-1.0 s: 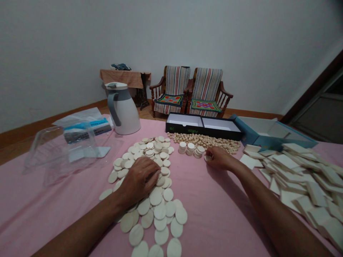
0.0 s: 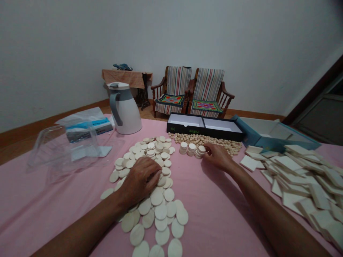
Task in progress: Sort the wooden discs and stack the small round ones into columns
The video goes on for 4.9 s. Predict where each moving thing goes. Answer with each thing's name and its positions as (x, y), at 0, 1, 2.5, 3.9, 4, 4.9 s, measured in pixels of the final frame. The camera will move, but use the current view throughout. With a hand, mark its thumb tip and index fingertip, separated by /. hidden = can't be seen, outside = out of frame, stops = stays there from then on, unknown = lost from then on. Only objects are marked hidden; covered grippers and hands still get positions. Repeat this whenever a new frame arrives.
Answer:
small round wooden disc: hidden hidden (185, 178) (208, 151) (207, 152) (206, 156)
right hand: (206, 154)/(203, 152) (187, 177)/(183, 176) (206, 162)/(206, 159) (209, 154)/(207, 150) (209, 155)/(208, 151) (176, 203)/(168, 199)

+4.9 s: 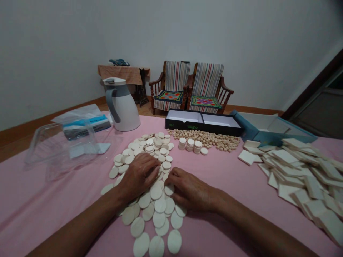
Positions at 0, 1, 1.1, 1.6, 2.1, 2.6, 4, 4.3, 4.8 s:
small round wooden disc: (169, 189) (201, 153) (204, 150) (204, 150) hidden hidden hidden hidden hidden
small round wooden disc: (181, 210) (181, 210) (181, 210) (182, 205) (208, 148) (205, 150) hidden hidden hidden
small round wooden disc: (177, 200) (177, 200) (177, 200) (177, 200) (177, 200) (177, 200) (206, 147) stops
small round wooden disc: (167, 177) (167, 177) (167, 177) (167, 177) (167, 177) (167, 177) (167, 177) (167, 177) (176, 184)
right hand: (174, 197)/(167, 194) (201, 161)/(197, 162) (195, 183)/(188, 179) (190, 214)/(178, 202) (207, 152)/(207, 147) (192, 180)/(188, 177) (206, 147)/(208, 146) (180, 174)/(171, 171) (183, 187)/(179, 190)

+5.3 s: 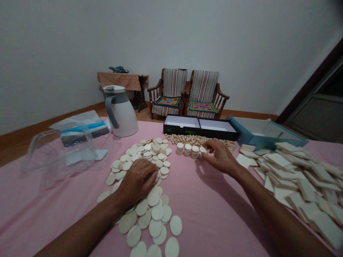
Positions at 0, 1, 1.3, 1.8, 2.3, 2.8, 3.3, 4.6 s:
small round wooden disc: (166, 163) (165, 164) (175, 176) (193, 157) (203, 150) (203, 150) hidden hidden
small round wooden disc: hidden hidden (169, 163) (169, 163) (169, 163) (169, 163) (169, 163) (206, 147)
right hand: (204, 153)/(204, 149) (165, 175)/(163, 171) (178, 179)/(173, 176) (197, 162)/(194, 157) (205, 152)/(205, 148) (209, 156)/(205, 150) (200, 157)/(196, 156) (205, 151)/(203, 145)

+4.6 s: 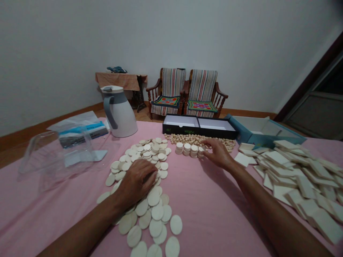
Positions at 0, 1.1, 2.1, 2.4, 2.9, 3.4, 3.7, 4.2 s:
bunch of wooden discs: (156, 148) (162, 148) (165, 162) (169, 168) stops
left hand: (156, 173)/(158, 174) (163, 140)/(164, 139) (162, 157)/(163, 159) (167, 159)/(170, 157) (167, 163)/(173, 158) (168, 154)/(170, 150) (170, 153)/(173, 150) (173, 165)/(180, 162)
right hand: (205, 150)/(202, 144) (180, 169)/(178, 172) (180, 169)/(178, 171) (184, 167)/(182, 172) (191, 175)/(187, 178) stops

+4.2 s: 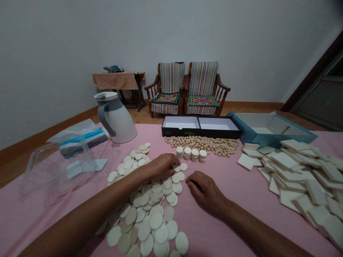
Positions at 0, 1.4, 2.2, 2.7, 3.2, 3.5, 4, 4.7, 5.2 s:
small round wooden disc: (177, 168) (177, 168) (172, 155) (172, 154) (172, 154) hidden hidden hidden hidden
small round wooden disc: (184, 166) (184, 166) (184, 166) (184, 166) (177, 161) (173, 157) (173, 153) stops
small round wooden disc: hidden hidden (178, 179) (178, 179) (178, 179) (178, 179) (178, 179) (179, 178) (175, 170)
left hand: (173, 172)/(181, 167) (174, 172)/(179, 167) (172, 160)/(172, 154) (170, 157)/(173, 151) unknown

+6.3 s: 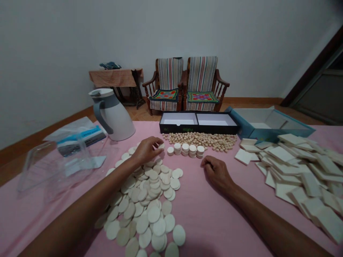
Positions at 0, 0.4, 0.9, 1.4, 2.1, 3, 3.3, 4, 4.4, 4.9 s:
small round wooden disc: (161, 146) (170, 147) (170, 148) (170, 148) hidden hidden hidden hidden hidden hidden
small round wooden disc: (176, 173) (176, 173) (176, 173) (176, 172) (169, 146) (170, 148) (170, 148) hidden hidden hidden
small round wooden disc: (180, 172) (180, 172) (180, 172) (180, 172) (180, 172) (180, 173) (176, 163) (170, 147) stops
left hand: (162, 149)/(163, 144) (170, 150)/(172, 146) (170, 151)/(172, 148) (177, 178)/(182, 171) (169, 149)/(172, 145) (179, 179)/(181, 174) (175, 167)/(177, 163) (170, 151)/(173, 142) (171, 155)/(173, 144) (171, 154)/(171, 149)

